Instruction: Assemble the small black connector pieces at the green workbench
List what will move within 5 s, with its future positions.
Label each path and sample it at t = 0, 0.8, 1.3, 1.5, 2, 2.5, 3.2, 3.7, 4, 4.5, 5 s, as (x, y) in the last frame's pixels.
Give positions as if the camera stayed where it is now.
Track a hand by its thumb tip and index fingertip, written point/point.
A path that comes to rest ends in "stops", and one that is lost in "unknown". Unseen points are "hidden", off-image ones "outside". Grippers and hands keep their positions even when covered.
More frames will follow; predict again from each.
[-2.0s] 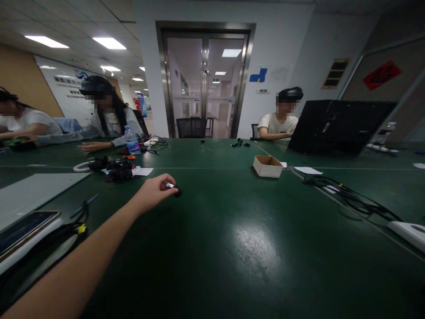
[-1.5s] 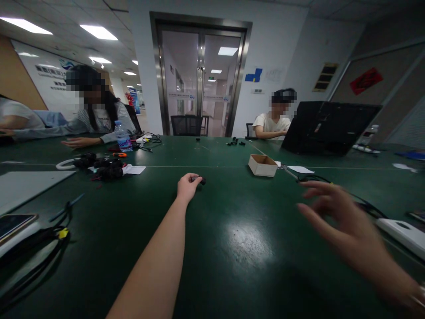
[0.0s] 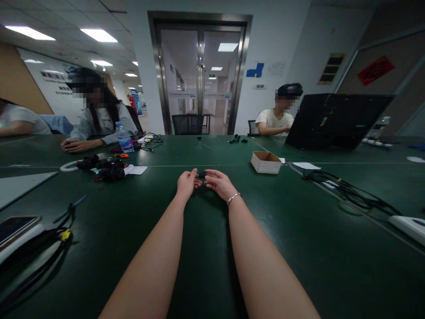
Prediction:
left hand: (197, 167)/(196, 175) (198, 169)/(196, 178) (196, 173)/(198, 170) (199, 172)/(201, 172) (199, 174)/(199, 171) (200, 174)/(200, 169) (201, 177)/(202, 172) stops

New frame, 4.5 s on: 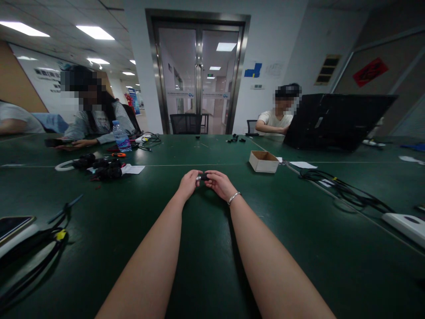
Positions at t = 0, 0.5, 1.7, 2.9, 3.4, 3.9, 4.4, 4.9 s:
small black connector with silver tip: (203, 177) (203, 176) (201, 176) hidden (229, 184) (206, 183) stops

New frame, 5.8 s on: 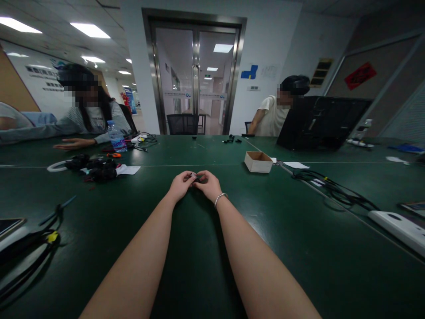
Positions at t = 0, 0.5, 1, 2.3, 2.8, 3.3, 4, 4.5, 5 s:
right hand: (194, 184)/(197, 175) (202, 176)/(203, 171) (203, 178)/(203, 171) (204, 172)/(206, 173) (204, 172)/(206, 174) unknown

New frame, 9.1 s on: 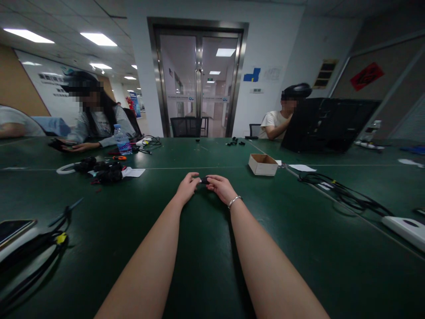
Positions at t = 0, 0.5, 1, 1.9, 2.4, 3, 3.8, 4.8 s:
left hand: (199, 178)/(199, 175) (199, 178)/(201, 176) (198, 179)/(202, 178) (198, 180)/(202, 178) (197, 180)/(200, 175) (197, 179)/(201, 177) (198, 174)/(198, 185) (197, 176)/(199, 178)

